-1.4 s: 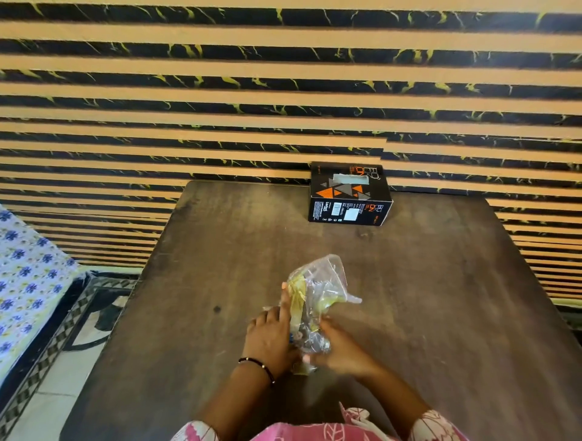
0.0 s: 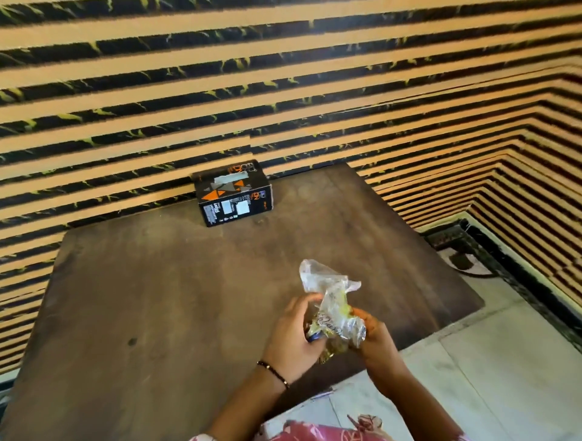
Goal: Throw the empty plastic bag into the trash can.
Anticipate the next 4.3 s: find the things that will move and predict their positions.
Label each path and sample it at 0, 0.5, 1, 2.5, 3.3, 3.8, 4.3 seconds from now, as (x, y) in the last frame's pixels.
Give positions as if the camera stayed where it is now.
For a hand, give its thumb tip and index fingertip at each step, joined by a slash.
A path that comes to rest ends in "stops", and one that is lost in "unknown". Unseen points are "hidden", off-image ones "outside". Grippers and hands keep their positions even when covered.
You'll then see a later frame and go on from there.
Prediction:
crumpled clear plastic bag: (331, 309) (532, 401) outside (557, 194) (470, 187) (430, 226) hidden
left hand: (326, 334)/(329, 294) (518, 419)/(526, 391) outside (549, 201)/(540, 196) (466, 194)/(452, 188) (423, 232)/(405, 239) (402, 260)/(387, 252)
right hand: (335, 330)/(329, 316) (540, 432)/(529, 407) outside (565, 199)/(547, 181) (474, 188)/(474, 181) (435, 227)/(436, 224) (397, 258)/(397, 260)

